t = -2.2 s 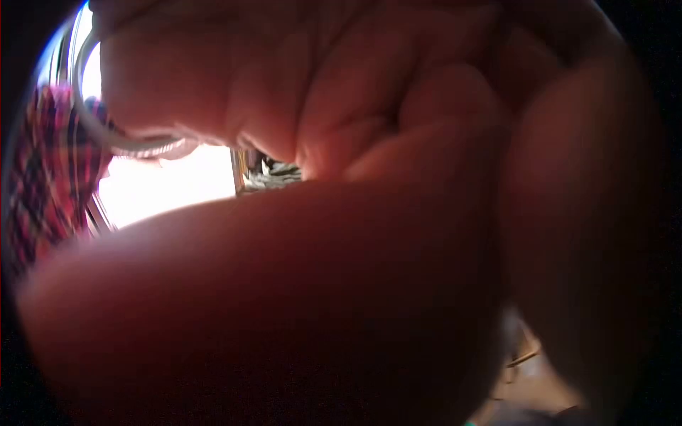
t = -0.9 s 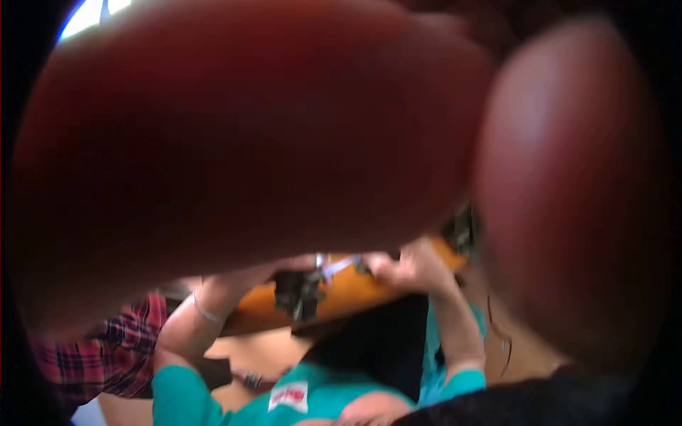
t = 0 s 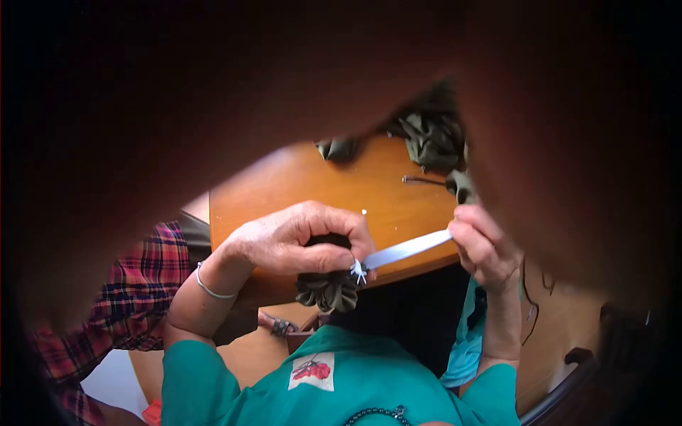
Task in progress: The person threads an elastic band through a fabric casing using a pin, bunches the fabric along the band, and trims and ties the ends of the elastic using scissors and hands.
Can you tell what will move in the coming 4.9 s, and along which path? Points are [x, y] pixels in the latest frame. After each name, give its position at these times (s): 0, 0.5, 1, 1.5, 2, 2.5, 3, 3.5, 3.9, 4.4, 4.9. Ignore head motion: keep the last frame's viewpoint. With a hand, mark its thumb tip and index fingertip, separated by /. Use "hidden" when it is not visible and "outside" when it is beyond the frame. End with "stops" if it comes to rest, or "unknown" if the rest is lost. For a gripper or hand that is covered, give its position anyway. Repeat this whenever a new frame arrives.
olive green fabric scrunchie: [327, 283] [327, 299] [351, 283] [354, 279] [339, 297] [325, 312] [338, 277] [337, 291] [344, 292] [354, 274] [348, 263]
olive scrunchie with pink clip: [460, 189] [476, 208] [472, 201] [432, 192] [407, 202] [455, 183] [439, 181] [440, 177] [456, 175] stops
white elastic band: [405, 250] [405, 269] [409, 258] [398, 247] [398, 266] [416, 261] [394, 234] [395, 233] [414, 229] stops
left hand: [354, 263]/[352, 267] [343, 291]/[349, 288] [349, 287]/[349, 292] [368, 265]/[372, 274] [344, 315]/[338, 319] [344, 330]/[341, 330] [370, 252]/[369, 254] [363, 269]/[371, 282] [363, 288]/[369, 296] [365, 262]/[365, 269] [359, 233]/[359, 246]
right hand: [457, 231]/[456, 230] [452, 243]/[460, 250] [446, 239]/[459, 245] [424, 241]/[429, 241] [404, 245]/[417, 244] [448, 212]/[463, 207] [425, 232]/[426, 217] [418, 216]/[410, 202] [447, 196]/[443, 184] [443, 205]/[442, 193] [445, 210]/[447, 200]

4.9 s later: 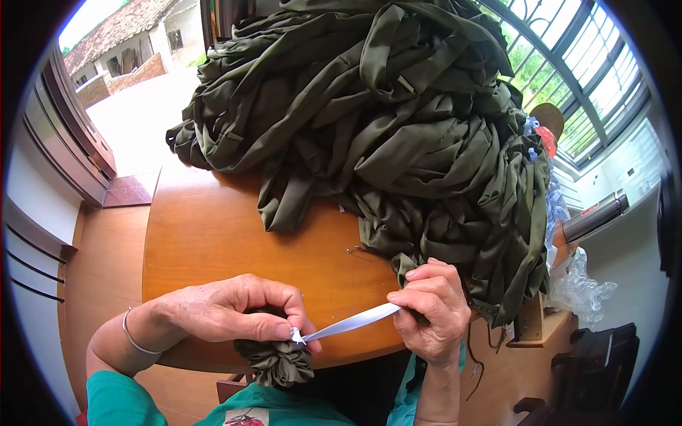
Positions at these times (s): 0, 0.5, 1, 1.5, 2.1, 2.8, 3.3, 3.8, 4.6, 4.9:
olive green fabric scrunchie: [277, 357] [280, 353] [266, 362] [271, 360] [273, 362] [266, 363] [264, 364] [260, 367] [265, 363] [267, 364]
olive scrunchie with pink clip: [408, 271] [398, 280] [337, 289] [324, 268] stops
white elastic band: [351, 323] [352, 331] [308, 338] [312, 342] [323, 340] [318, 328] [320, 325] [316, 329] [313, 321] [316, 324]
black thread snips: [460, 287] [460, 287] [460, 287] [467, 293] [457, 296] [370, 336] [361, 332] [357, 330] [351, 325] [346, 327]
left hand: [291, 329]/[291, 339] [297, 339]/[294, 344] [292, 350]/[296, 349] [286, 360]/[289, 360] [298, 370]/[303, 369] [294, 355]/[297, 355] [294, 355]/[300, 355] [292, 360]/[296, 360] stops
right hand: [390, 304]/[393, 297] [385, 315]/[391, 323] [331, 336]/[324, 338] [461, 300]/[475, 281] [466, 318]/[473, 298] [388, 342]/[381, 336] [384, 337]/[370, 335] [375, 332]/[365, 336] [369, 329]/[362, 332] [365, 331]/[357, 335]

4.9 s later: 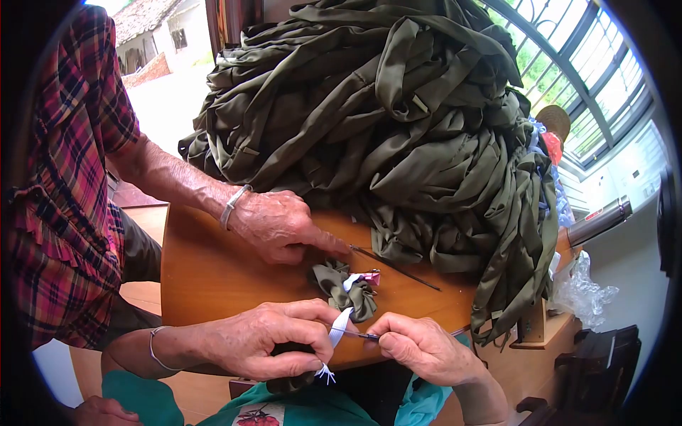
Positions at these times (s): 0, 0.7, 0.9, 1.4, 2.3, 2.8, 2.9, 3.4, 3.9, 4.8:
olive green fabric scrunchie: [291, 371] [291, 365] [290, 361] [285, 353] [280, 358] [258, 373] [266, 373] outside outside [320, 423]
white elastic band: [336, 333] [332, 333] [332, 330] [327, 320] [328, 323] [279, 326] [291, 325] outside [348, 423] [343, 407]
black thread snips: [362, 335] [359, 333] [359, 331] [353, 321] [362, 316] [425, 302] [435, 293] [453, 292] stops
left hand: [316, 368]/[320, 366] [315, 364]/[318, 363] [317, 361]/[319, 359] [314, 352]/[316, 353] [310, 351]/[307, 356] [251, 356]/[262, 364] [271, 361]/[277, 365] outside outside [338, 407]/[334, 407]
right hand: [379, 339]/[371, 341] [375, 333]/[364, 340] [374, 333]/[362, 341] [374, 322]/[358, 338] [383, 321]/[361, 333] [430, 314]/[443, 291] [441, 309]/[455, 286] outside/[335, 408] [357, 408]/[359, 402] [339, 409]/[342, 396]

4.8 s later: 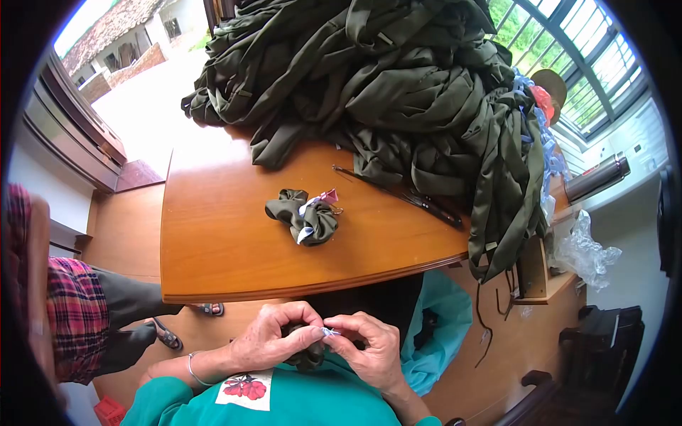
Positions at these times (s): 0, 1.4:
right hand: [325, 338]/[328, 322] [348, 333]/[356, 329]

